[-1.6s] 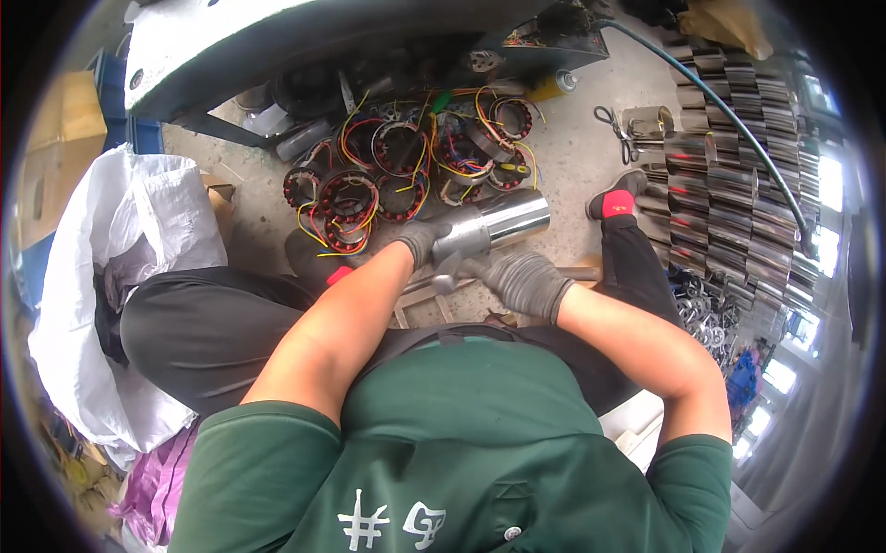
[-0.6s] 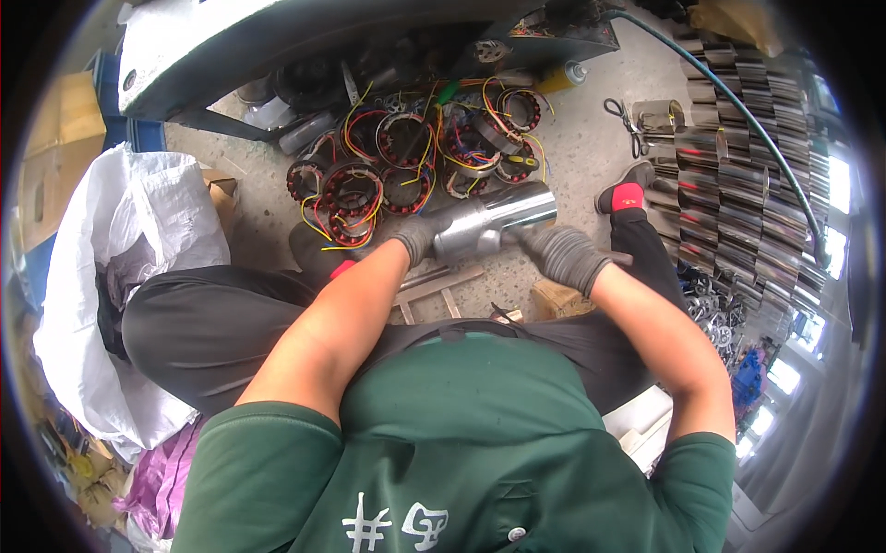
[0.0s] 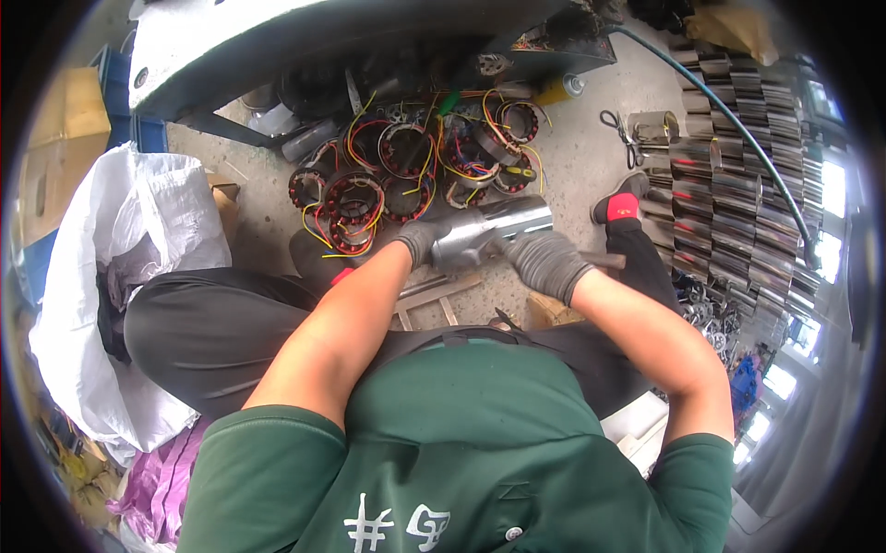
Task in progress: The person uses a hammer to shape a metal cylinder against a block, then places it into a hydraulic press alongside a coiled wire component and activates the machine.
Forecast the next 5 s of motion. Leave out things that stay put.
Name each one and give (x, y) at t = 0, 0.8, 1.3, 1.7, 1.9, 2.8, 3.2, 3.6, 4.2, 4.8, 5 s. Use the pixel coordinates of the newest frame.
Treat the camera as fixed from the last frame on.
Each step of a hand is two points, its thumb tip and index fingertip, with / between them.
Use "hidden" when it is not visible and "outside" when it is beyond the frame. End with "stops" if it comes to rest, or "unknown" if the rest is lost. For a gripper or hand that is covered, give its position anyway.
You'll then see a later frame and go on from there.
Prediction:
wooden-handled hammer: (519, 250) (524, 261) (524, 267) (524, 260) (524, 260) (518, 258) (551, 262) (540, 284) (554, 262) (564, 271) (538, 272)
thick grey steel cylinder: (458, 235) (458, 239) (456, 240) (452, 237) (456, 240) (451, 247) (463, 252) (499, 252) (495, 239) stops
shiny thin metal sleeve: (519, 220) (520, 222) (518, 221) (516, 220) (519, 224) (516, 233) (526, 240) (555, 258) (553, 238) stops
left hand: (449, 225)/(443, 231) (449, 226)/(442, 232) (451, 234)/(443, 240) (446, 231)/(439, 237) (449, 233)/(441, 238) (446, 249)/(439, 255) (450, 232)/(445, 233) (499, 253)/(494, 239) (487, 261)/(486, 244) (483, 242)/(475, 237) (490, 241)/(483, 230)
right hand: (520, 255)/(495, 241) (516, 267)/(500, 253) (515, 275)/(493, 258) (518, 268)/(497, 251) (513, 270)/(494, 255) (514, 263)/(496, 252) (542, 268)/(544, 256) (529, 290)/(529, 274) (544, 272)/(546, 263) (556, 275)/(552, 263) (532, 277)/(526, 260)

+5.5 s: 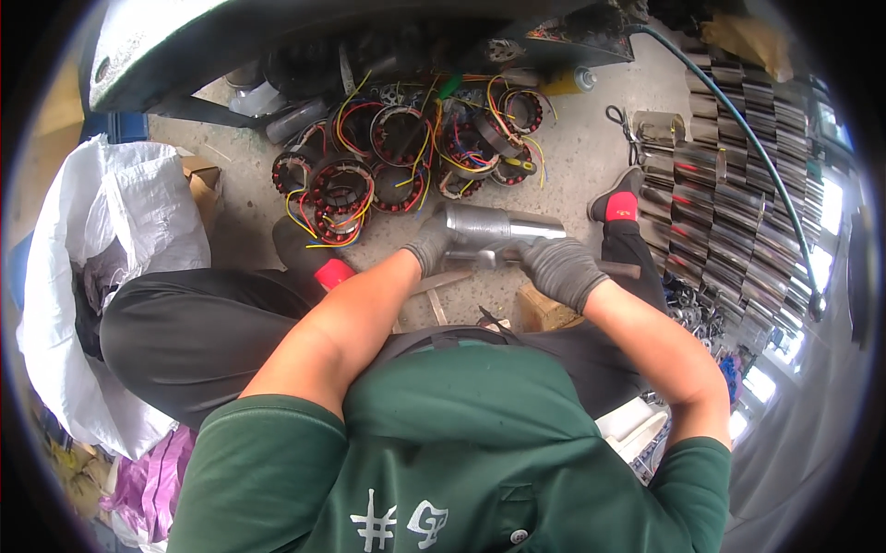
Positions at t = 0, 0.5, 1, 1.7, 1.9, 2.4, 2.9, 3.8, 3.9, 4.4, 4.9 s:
wooden-handled hammer: (536, 257) (527, 258) (534, 256) (547, 266) (543, 277) (554, 247) (535, 256) (555, 255) (543, 259) (551, 253) (552, 262)
thick grey steel cylinder: (476, 229) (468, 224) (462, 225) (499, 231) (501, 239) (497, 221) (487, 228) (483, 225) (483, 224) (477, 224) (474, 218)
shiny thin metal sleeve: (537, 231) (532, 219) (527, 217) (556, 238) (556, 248) (556, 218) (548, 226) (548, 219) (546, 219) (546, 215) (540, 208)
left hand: (469, 236)/(465, 215) (459, 220)/(454, 216) (449, 209)/(447, 210) (494, 240)/(494, 226) (498, 230)/(489, 221) (480, 244)/(479, 217) (487, 225)/(485, 222) (474, 220)/(467, 215) (477, 220)/(470, 217) (463, 229)/(457, 226) (455, 216)/(446, 216)
right hand: (526, 264)/(522, 249) (516, 269)/(510, 254) (530, 258)/(525, 245) (539, 276)/(542, 261) (535, 284)/(538, 269) (545, 251)/(531, 238) (534, 264)/(529, 252) (548, 258)/(544, 245) (541, 264)/(537, 250) (544, 256)/(538, 246) (546, 263)/(536, 249)

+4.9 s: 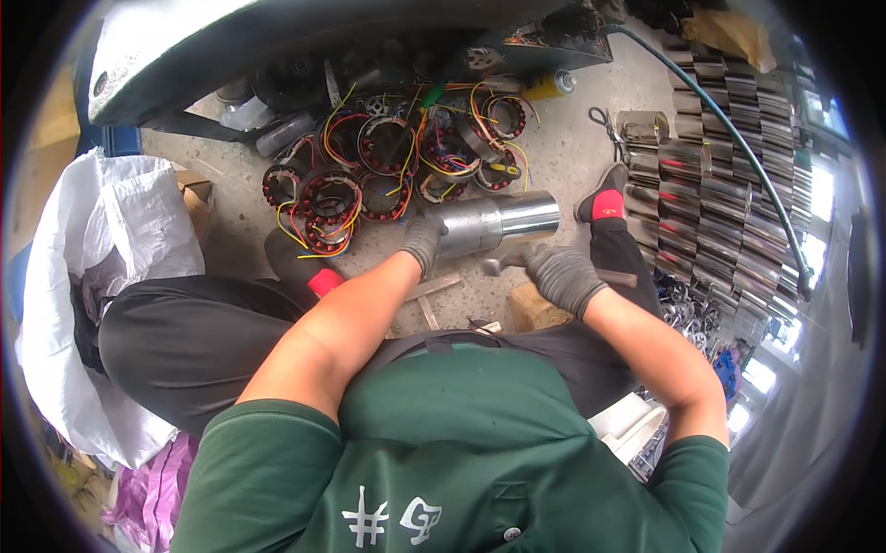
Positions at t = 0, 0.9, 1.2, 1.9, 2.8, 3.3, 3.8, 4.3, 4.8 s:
wooden-handled hammer: (540, 265) (516, 263) (568, 232) (563, 210) stops
thick grey steel cylinder: (464, 227) (455, 229) (455, 229) (444, 228) outside outside outside outside outside
shiny thin metal sleeve: (527, 214) (521, 219) (520, 220) (508, 218) outside (247, 25) hidden (478, 224) (480, 227)
left hand: (445, 224)/(436, 226) (429, 210)/(427, 214) (428, 206)/(425, 212) (423, 211)/(408, 216) unknown
right hand: (534, 266)/(525, 253) (514, 266)/(515, 257) (561, 232)/(568, 226) (535, 211)/(531, 217) outside (346, 120)/(288, 7) (647, 403)/(316, 1) (469, 237)/(466, 234) (473, 248)/(477, 239)

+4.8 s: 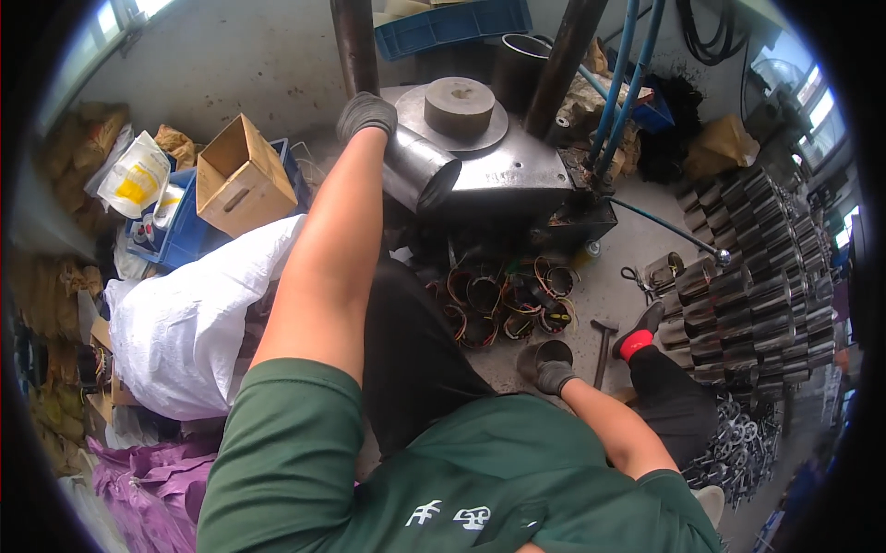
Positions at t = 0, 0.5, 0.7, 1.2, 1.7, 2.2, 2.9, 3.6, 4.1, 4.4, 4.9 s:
thick grey steel cylinder: (413, 169) (416, 166) (461, 173) (519, 162) (521, 140) (527, 146) (536, 135) (537, 134) (545, 138) stops
left hand: (382, 105)/(375, 108) (384, 114)/(369, 126) (418, 121)/(407, 135) (473, 146)/(461, 145) (509, 134)/(506, 130) (540, 148)/(514, 121) (548, 155)/(534, 138) (537, 149)/(522, 107) (564, 173)/(516, 107) (564, 176)/(520, 109) (544, 155)/(519, 113)
right hand: (539, 380)/(542, 376) (538, 271)/(534, 231) (522, 198)/(502, 208) (563, 178)/(549, 169) (546, 170)/(553, 143) (550, 208)/(552, 179) (557, 284)/(540, 270) (564, 201)/(561, 188) (572, 158)/(565, 124) (582, 158)/(564, 132) (579, 161)/(563, 134)

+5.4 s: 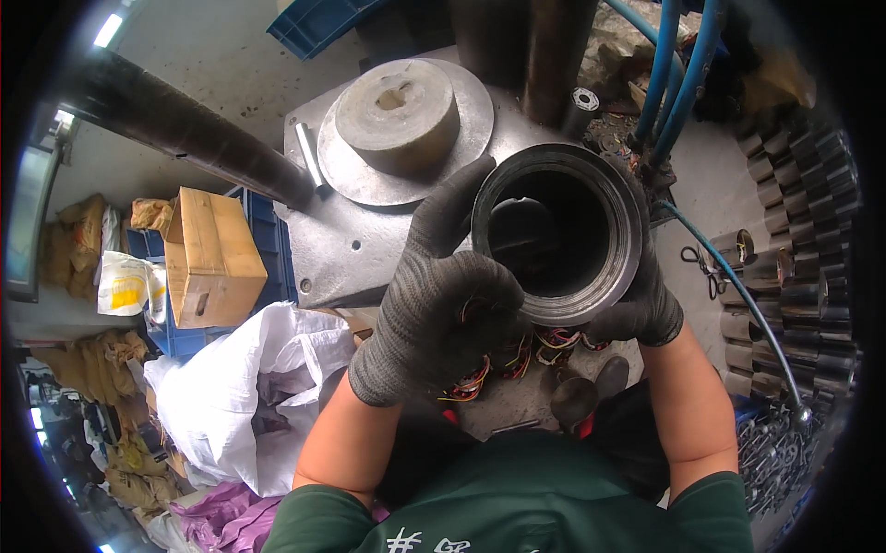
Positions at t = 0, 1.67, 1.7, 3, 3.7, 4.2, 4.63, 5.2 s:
thick grey steel cylinder: (556, 235) (543, 224) (543, 224) (541, 213) (495, 209) (485, 213) (485, 206) (487, 213)
left hand: (537, 329)/(517, 291) (565, 337)/(455, 153) (566, 338)/(457, 151) (529, 256)/(506, 166) (455, 239)/(458, 191) (436, 227)/(426, 195) (434, 217)/(422, 192) (428, 206)/(428, 193)
right hand: (555, 331)/(595, 161) (609, 297)/(590, 168) (619, 290)/(593, 166) (542, 296)/(568, 253) (602, 205)/(583, 179) (569, 242)/(559, 206) (577, 211)/(570, 213) (584, 211)/(577, 202)

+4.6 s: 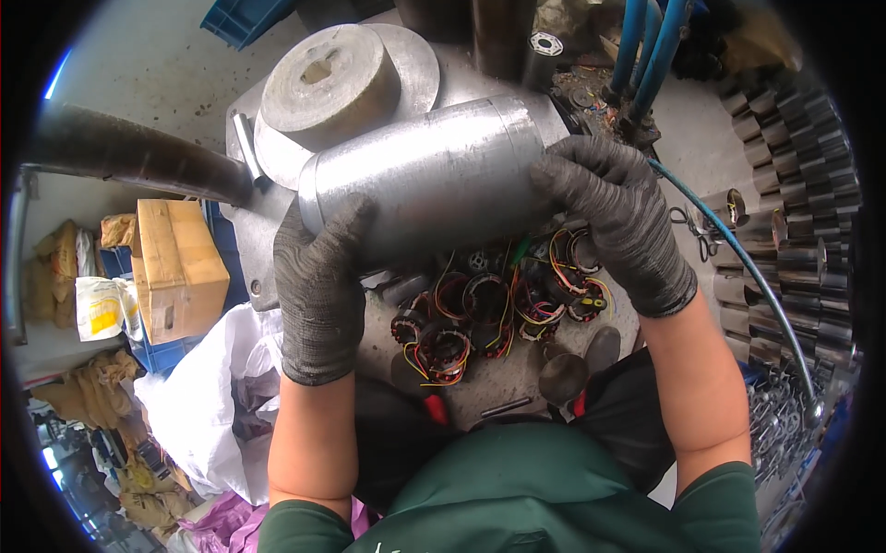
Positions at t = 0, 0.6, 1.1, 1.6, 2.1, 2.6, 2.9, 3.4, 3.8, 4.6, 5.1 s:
thick grey steel cylinder: (426, 180) (429, 188) (424, 190) (426, 194) (419, 189) (418, 192) (419, 193) (427, 196) (425, 196) (425, 201) (426, 204)
left hand: (363, 201)/(356, 172) (351, 190)/(359, 172) (355, 197)/(355, 183) (362, 203)/(358, 170) (363, 193)/(359, 161) (341, 183)/(362, 163) (336, 172)/(359, 160) (361, 190)/(359, 161) (361, 186)/(367, 162) (343, 170)/(352, 160) (350, 184)/(357, 165)
right hand: (542, 176)/(534, 178) (550, 174)/(542, 164) (544, 214)/(541, 195) (524, 133)/(519, 130) (518, 215)/(520, 172) (513, 186)/(509, 169) (546, 155)/(518, 158) (525, 145)/(516, 118) (544, 171)/(526, 151) (559, 158)/(540, 132) (542, 154)/(532, 126)

